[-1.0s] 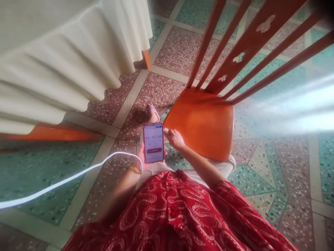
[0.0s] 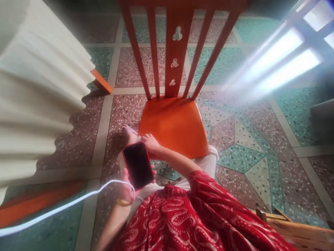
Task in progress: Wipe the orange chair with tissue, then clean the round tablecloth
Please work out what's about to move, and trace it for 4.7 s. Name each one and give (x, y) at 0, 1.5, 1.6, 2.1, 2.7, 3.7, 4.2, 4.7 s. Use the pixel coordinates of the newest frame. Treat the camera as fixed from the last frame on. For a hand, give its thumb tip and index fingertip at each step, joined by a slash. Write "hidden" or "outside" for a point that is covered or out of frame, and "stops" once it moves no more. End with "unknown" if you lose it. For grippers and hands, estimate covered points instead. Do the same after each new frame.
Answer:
smartphone in red case: (138, 165) (145, 151) (146, 150) (154, 150) (150, 154) (145, 154) (146, 154) (153, 159)
crumpled white tissue: (140, 139) (146, 109) (145, 114) (188, 109) hidden (140, 133) (192, 108) (197, 105)
left hand: (127, 171)/(145, 165) (136, 150)/(149, 149) (138, 150)/(150, 148) (146, 149)/(157, 148) (141, 152)/(153, 149) (137, 154)/(151, 153) (138, 155)/(151, 153) (143, 157)/(156, 156)
right hand: (139, 145)/(140, 144) (145, 113)/(146, 107) (146, 116)/(143, 113) (187, 102)/(186, 102) (219, 109)/(216, 111) (139, 135)/(138, 134) (194, 105)/(194, 105) (195, 105)/(195, 105)

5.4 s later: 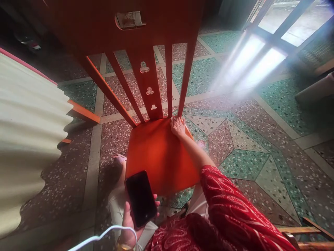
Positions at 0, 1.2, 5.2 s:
smartphone in red case: (141, 199) (140, 209) (157, 201)
crumpled white tissue: (173, 123) (153, 151) hidden
left hand: (127, 201)/(146, 191) (125, 211)/(146, 201) (146, 201)/(165, 199)
right hand: (173, 122)/(173, 118) (152, 161)/(147, 156) unknown

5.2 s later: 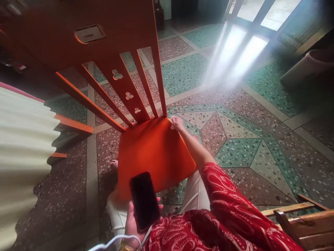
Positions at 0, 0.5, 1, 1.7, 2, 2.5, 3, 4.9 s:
smartphone in red case: (145, 200) (140, 217) (133, 228) (141, 207) (140, 219) (138, 219) (145, 203) (151, 178)
crumpled white tissue: hidden (142, 157) (163, 130) (175, 129) (186, 135) (175, 140) (171, 134) (155, 127)
left hand: (133, 202)/(152, 197) (127, 216)/(149, 210) (123, 230)/(142, 219) (130, 209)/(149, 202) (129, 217)/(149, 211) (128, 219)/(149, 212) (135, 203)/(155, 198) (146, 177)/(149, 179)

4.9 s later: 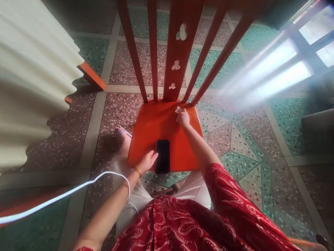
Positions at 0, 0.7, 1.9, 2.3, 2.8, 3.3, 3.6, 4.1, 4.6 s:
crumpled white tissue: (178, 110) (177, 114) (146, 101) (154, 89) (158, 97) (180, 74) (175, 91) (168, 100) (181, 82)
left hand: (158, 154)/(158, 156) (175, 113)/(174, 116) (144, 97)/(145, 94) (150, 90)/(152, 87) (154, 93)/(155, 93) (179, 71)/(179, 73) (173, 88)/(174, 88) (165, 101)/(166, 101) unknown
right hand: (178, 117)/(177, 111) (178, 116)/(177, 115) (188, 123)/(185, 122) (192, 126)/(189, 125) stops

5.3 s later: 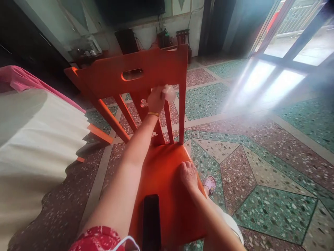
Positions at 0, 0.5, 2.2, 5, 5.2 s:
crumpled white tissue: (169, 93) (173, 144) (135, 153) (116, 220) (138, 244)
left hand: (162, 92)/(164, 90) (170, 141)/(171, 141) (137, 154)/(136, 152) (116, 230)/(120, 228) (133, 244)/(139, 239)
right hand: (184, 168)/(182, 165) (184, 168)/(181, 164) (185, 168)/(184, 165) (185, 171)/(184, 167) (183, 193)/(180, 186)

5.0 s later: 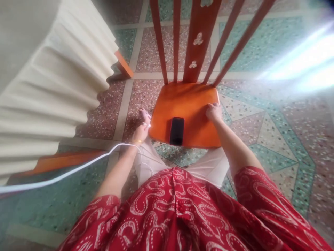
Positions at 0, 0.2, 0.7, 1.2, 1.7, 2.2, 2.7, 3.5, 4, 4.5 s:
smartphone in red case: (177, 131) (177, 131) (175, 133) (173, 126) (165, 114) (170, 99) stops
crumpled white tissue: (148, 126) (164, 141) (190, 123) (188, 134) (192, 99) (211, 102) (214, 102) (190, 85) (206, 124) (166, 135)
left hand: (149, 131)/(150, 131) (161, 140)/(164, 139) (186, 132)/(186, 124) (178, 140)/(177, 124) (167, 123)/(163, 110) (170, 109)/(168, 95) (157, 130)/(159, 128) (156, 121)/(153, 114) (157, 120)/(154, 114) (158, 124)/(155, 116)
right hand: (209, 110)/(207, 107) (203, 122)/(201, 119) (193, 123)/(193, 120) (191, 137)/(188, 136) (191, 105)/(187, 103) (208, 107)/(205, 104) (212, 108)/(207, 105) (192, 91)/(188, 87) (207, 129)/(204, 122) (168, 139)/(166, 135)

